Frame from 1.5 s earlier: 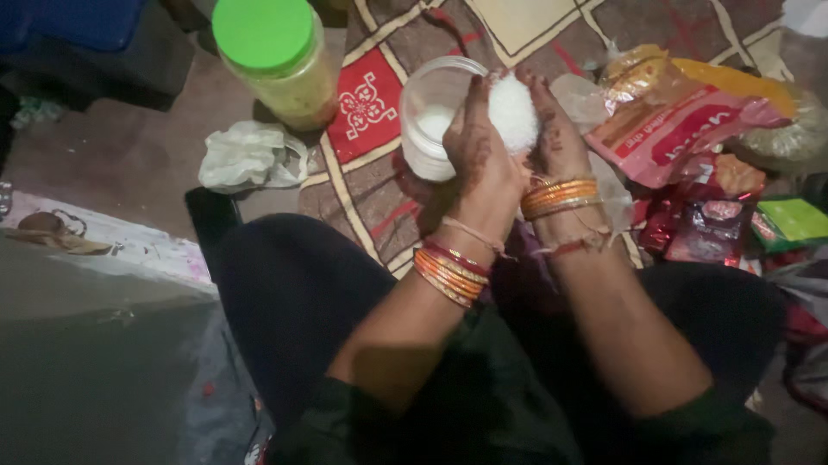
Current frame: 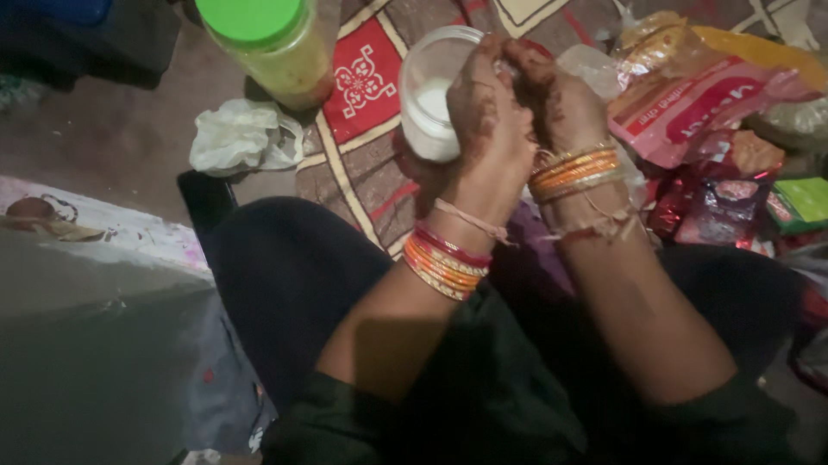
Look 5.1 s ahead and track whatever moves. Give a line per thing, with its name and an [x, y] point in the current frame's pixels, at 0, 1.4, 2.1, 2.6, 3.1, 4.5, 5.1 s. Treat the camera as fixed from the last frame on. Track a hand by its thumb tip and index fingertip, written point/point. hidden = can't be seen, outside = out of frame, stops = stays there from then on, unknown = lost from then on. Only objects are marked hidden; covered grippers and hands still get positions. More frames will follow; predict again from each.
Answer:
handful of white sugar: hidden hidden hidden [573, 157] [571, 162] [475, 76] hidden
left hand: [488, 39]/[503, 57] [579, 155]/[575, 160] [590, 154]/[578, 138] [565, 132]/[571, 132] [559, 141]/[566, 138] [447, 55]/[463, 49] [438, 51]/[449, 44]
right hand: [531, 54]/[503, 40] [575, 166]/[581, 152] [585, 152]/[585, 154] [586, 146]/[576, 145] [591, 149]/[578, 144] [487, 57]/[468, 63] [469, 63]/[460, 70]

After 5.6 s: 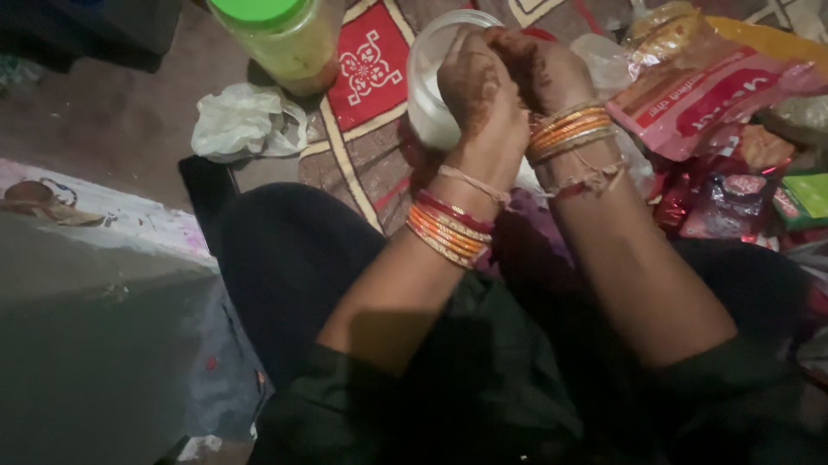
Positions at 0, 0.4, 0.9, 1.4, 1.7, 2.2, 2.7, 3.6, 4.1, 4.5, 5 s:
handful of white sugar: hidden hidden hidden hidden hidden hidden hidden [590, 144] [587, 163] [579, 121] [488, 48]
left hand: [474, 33]/[483, 18] [570, 75]/[594, 83] [576, 136]/[594, 140] [559, 131]/[551, 134] [583, 156]/[569, 159] [584, 140]/[569, 129] [581, 135]/[576, 140] [582, 113]/[591, 114] [576, 139]/[585, 135] [560, 92]/[573, 86] [462, 13]/[474, 7]
right hand: [504, 38]/[490, 36] [601, 94]/[580, 84] [575, 151]/[571, 140] [578, 149]/[582, 134] [585, 140]/[571, 139] [559, 140]/[562, 130] [587, 156]/[585, 152] [605, 132]/[597, 128] [601, 145]/[586, 139] [600, 106]/[587, 93] [500, 23]/[480, 18]

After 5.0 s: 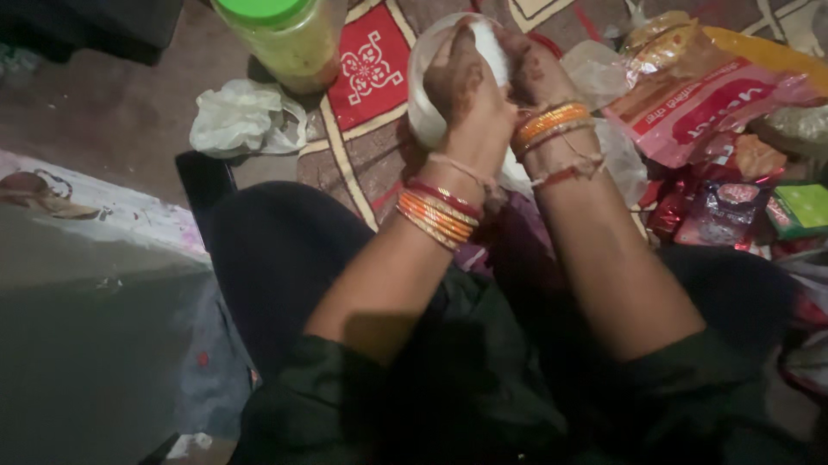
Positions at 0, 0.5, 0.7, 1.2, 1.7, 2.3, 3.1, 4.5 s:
thin white plastic bag of sugar: [608, 158] [608, 158] [608, 158] [608, 158] [608, 158] [603, 159] [619, 175] [616, 179]
handful of white sugar: [489, 52] hidden hidden hidden hidden hidden hidden [597, 167]
left hand: [464, 17]/[477, 11] [459, 30]/[471, 31] [464, 31]/[476, 34] [576, 77]/[593, 81] [572, 154]/[571, 155] [572, 179]/[566, 169] [594, 155]/[590, 155] [590, 142]/[593, 141]
right hand: [502, 28]/[482, 22] [497, 45]/[484, 48] [496, 54]/[477, 54] [596, 86]/[573, 75] [572, 137]/[563, 136] [587, 189]/[591, 148] [611, 174]/[603, 154] [612, 158]/[610, 143]

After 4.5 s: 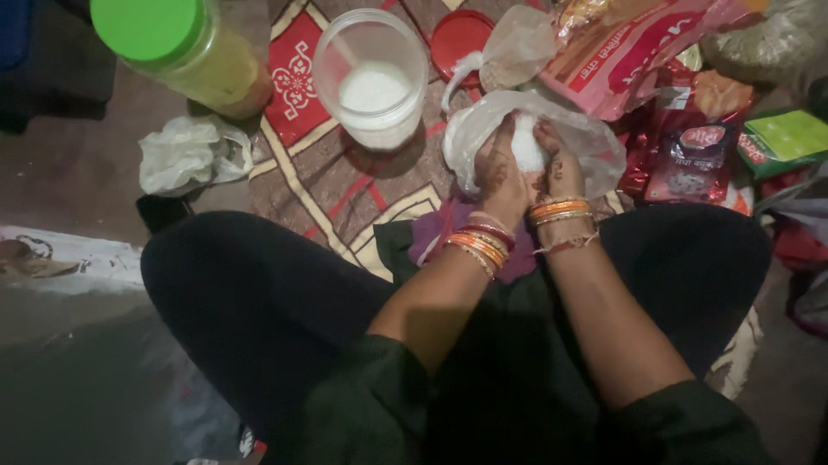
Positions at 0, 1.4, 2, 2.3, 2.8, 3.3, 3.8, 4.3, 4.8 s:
handful of white sugar: [527, 143] [366, 76] hidden hidden hidden hidden hidden hidden hidden
left hand: [509, 120]/[517, 118] [333, 54]/[349, 45] [327, 53]/[343, 45] [323, 51]/[341, 43] [452, 101]/[468, 94] [524, 156]/[526, 149] [549, 175]/[560, 170] [529, 154]/[541, 151] [514, 128]/[511, 123]
right hand: [540, 131]/[538, 116] [373, 60]/[368, 69] [370, 58]/[361, 68] [367, 65]/[346, 54] [481, 125]/[468, 87] [518, 150]/[501, 141] [559, 201]/[550, 172] [535, 151]/[521, 148] [532, 126]/[527, 113]

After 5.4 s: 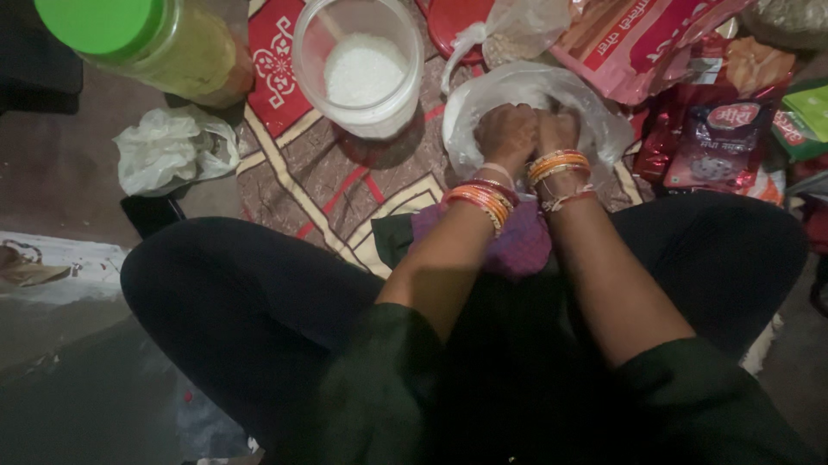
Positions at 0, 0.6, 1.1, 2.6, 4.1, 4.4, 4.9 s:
handful of white sugar: hidden [528, 121] [529, 121] [362, 65] hidden hidden hidden
left hand: [529, 122]/[525, 124] [527, 142]/[520, 131] [508, 101]/[516, 98] [318, 38]/[330, 22] [397, 114]/[432, 121] [501, 163]/[523, 172] [531, 118]/[540, 117]
right hand: [539, 108]/[544, 102] [539, 102]/[532, 113] [549, 106]/[542, 99] [357, 33]/[340, 36] [467, 112]/[437, 97] [546, 179]/[528, 161] [552, 107]/[543, 112]

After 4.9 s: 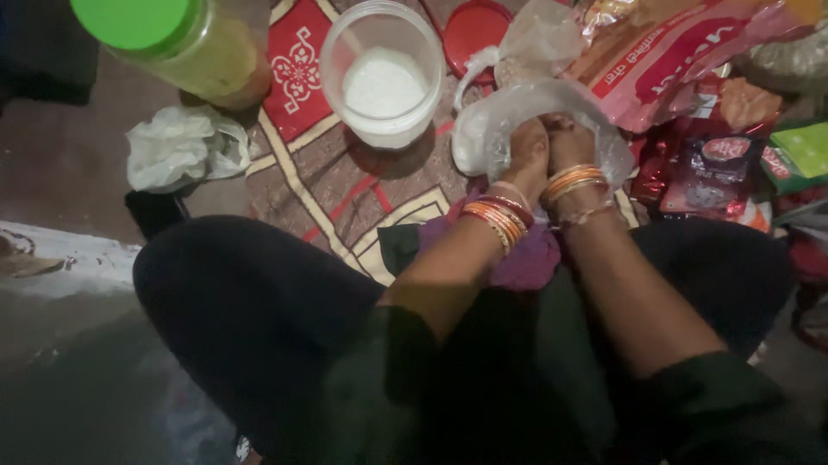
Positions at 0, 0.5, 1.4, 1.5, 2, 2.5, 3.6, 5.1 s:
handful of white sugar: hidden hidden hidden hidden [544, 139] [541, 168] [391, 74] hidden
left hand: [535, 131]/[544, 131] [542, 133]/[539, 142] [544, 138]/[539, 144] [545, 138]/[540, 143] [527, 120]/[534, 115] [524, 138]/[531, 132] [355, 42]/[370, 32] [529, 130]/[537, 129]
right hand: [556, 123]/[546, 128] [536, 133]/[538, 126] [544, 134]/[540, 130] [543, 129]/[543, 127] [561, 118]/[550, 121] [555, 143]/[541, 134] [401, 46]/[384, 50] [554, 144]/[533, 120]

